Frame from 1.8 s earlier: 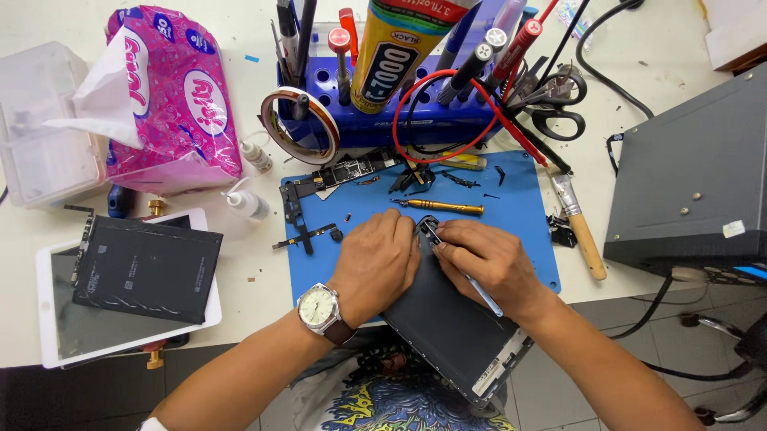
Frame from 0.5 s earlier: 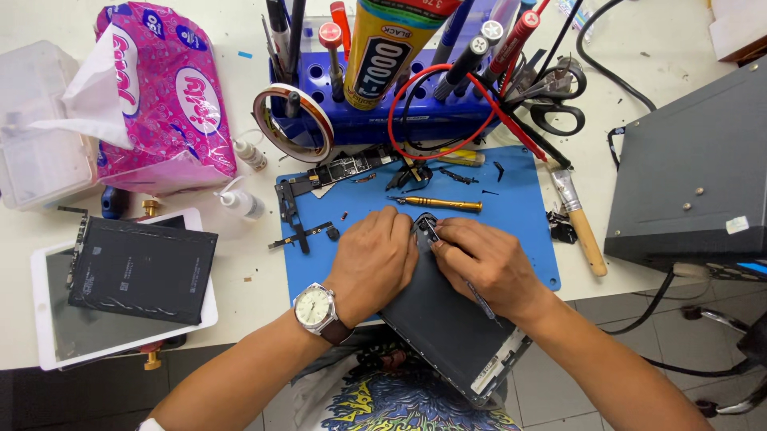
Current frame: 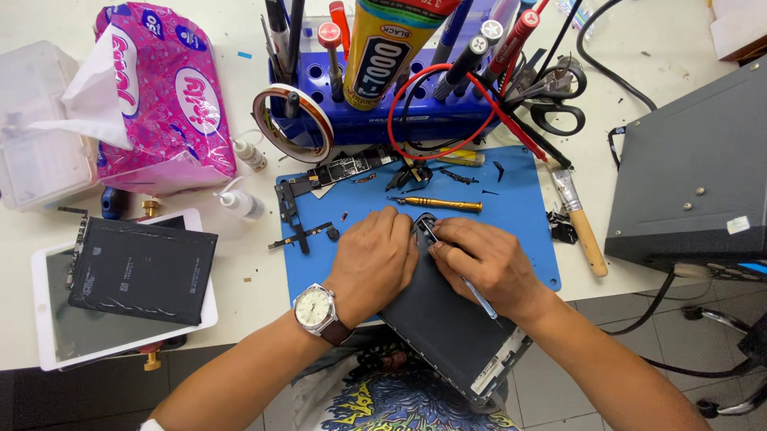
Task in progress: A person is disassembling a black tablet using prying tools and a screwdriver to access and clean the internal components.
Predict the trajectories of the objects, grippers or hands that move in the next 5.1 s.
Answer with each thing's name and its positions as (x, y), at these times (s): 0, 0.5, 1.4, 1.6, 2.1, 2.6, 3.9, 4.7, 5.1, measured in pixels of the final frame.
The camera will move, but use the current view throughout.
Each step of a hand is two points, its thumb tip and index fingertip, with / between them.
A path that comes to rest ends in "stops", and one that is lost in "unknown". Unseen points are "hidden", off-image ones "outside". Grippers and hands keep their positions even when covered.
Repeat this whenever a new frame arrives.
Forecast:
slim metal prying tool: (464, 277) (463, 278) (468, 275) (478, 270) (491, 262) (502, 244) (494, 242) (492, 237) (490, 234)
left hand: (413, 240)/(403, 234) (414, 239)/(403, 235) (414, 237)/(405, 233) (420, 233)/(411, 221) (425, 234)/(418, 238) (419, 230)/(410, 235) (411, 235)/(404, 234) (413, 235)/(403, 241) (412, 234)/(401, 240)
right hand: (432, 244)/(440, 253) (436, 239)/(442, 250) (437, 244)/(443, 250) (441, 253)/(445, 252) (441, 255)/(451, 248) (463, 237)/(473, 234) (456, 223)/(458, 225) stops

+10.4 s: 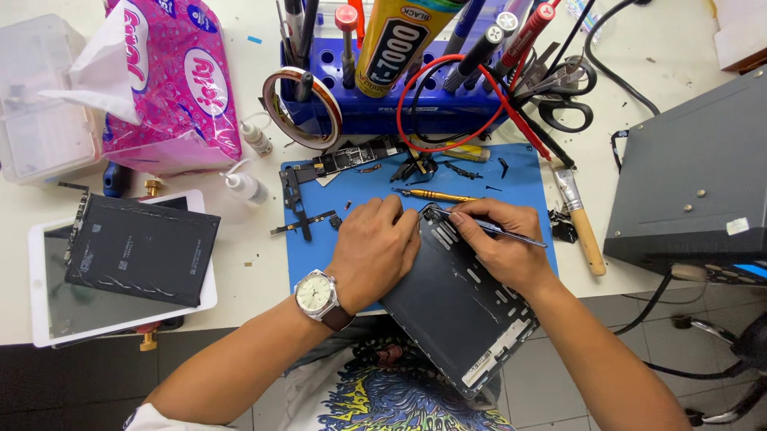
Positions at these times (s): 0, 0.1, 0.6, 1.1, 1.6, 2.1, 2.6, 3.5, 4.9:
left hand: (412, 227)/(404, 232) (413, 226)/(404, 232) (413, 226)/(404, 232) (413, 226)/(404, 231) (413, 227)/(406, 229) (414, 226)/(405, 229) (413, 226)/(404, 229) (414, 227)/(405, 228) (427, 208)/(419, 210)

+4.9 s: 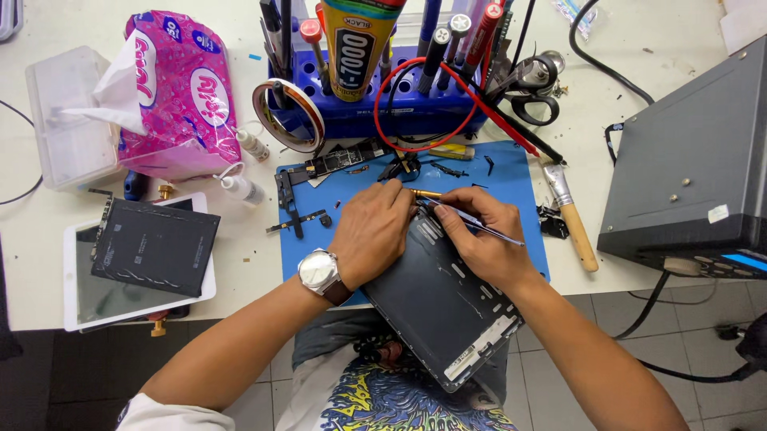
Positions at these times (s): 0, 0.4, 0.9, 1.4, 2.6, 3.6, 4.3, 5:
black tablet rear housing: (443, 296) (440, 296) (440, 297) (437, 295) (427, 292) (431, 295) (443, 285) (449, 293)
slim metal prying tool: (473, 221) (472, 224) (467, 227) (468, 228) (458, 233) (472, 225) (532, 254) (567, 261)
left hand: (410, 205)/(405, 208) (392, 192)/(390, 201) (401, 210)/(400, 212) (405, 214)/(400, 211) (351, 224)/(353, 215) (374, 241)/(374, 230) (370, 233)/(373, 214) (362, 233)/(372, 219)
right hand: (442, 207)/(442, 200) (439, 206)/(440, 199) (436, 208)/(438, 200) (436, 209)/(437, 200) (430, 213)/(426, 206) (448, 213)/(442, 199) (507, 244)/(502, 198) (577, 237)/(526, 206)

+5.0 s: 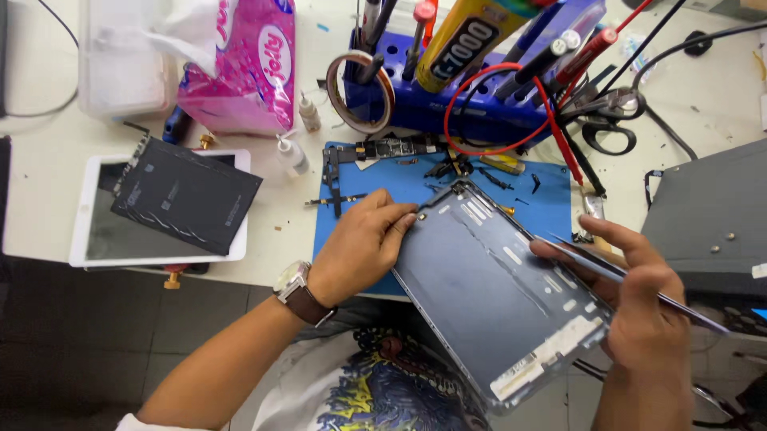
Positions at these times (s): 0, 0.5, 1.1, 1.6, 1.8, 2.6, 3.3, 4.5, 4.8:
black tablet rear housing: (495, 293) (465, 266) stops
slim metal prying tool: (629, 283) (547, 247) (463, 261) (457, 260) (455, 261) (455, 258) (435, 275) (434, 273) (442, 269)
tiny metal bracket: (423, 215) (407, 224) stops
left hand: (412, 219)/(420, 208) (405, 231)/(388, 242) (393, 239)/(396, 225) stops
right hand: (658, 260)/(584, 223) (523, 237)/(509, 216) (428, 247)/(423, 234) (422, 251)/(416, 238) (422, 250)/(414, 237) (424, 250)/(420, 237) (411, 253)/(412, 250) (418, 262)/(412, 252) (423, 256)/(417, 243)

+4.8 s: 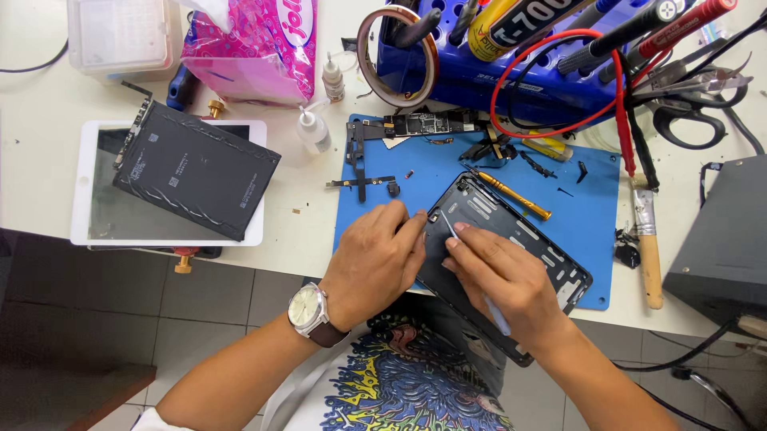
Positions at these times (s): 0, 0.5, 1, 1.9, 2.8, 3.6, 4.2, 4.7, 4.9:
black tablet rear housing: (496, 266) (497, 266) (498, 267) (501, 268) (487, 276) (484, 280) (487, 278) (490, 277) (496, 274)
slim metal prying tool: (475, 274) (471, 275) (467, 276) (480, 277) (471, 202) (457, 207) (454, 190) (467, 187) (512, 164)
tiny metal bracket: (434, 217) (432, 217) (434, 216) (440, 216) (415, 161) (416, 174) (417, 170) (421, 164) (421, 164)
right hand: (454, 257)/(448, 243) (439, 259)/(443, 243) (440, 252)/(441, 246) (457, 256)/(453, 248) (432, 186)/(430, 180) (428, 204)/(428, 188) (419, 196)/(424, 178) (438, 184)/(434, 169) (475, 157)/(459, 142)

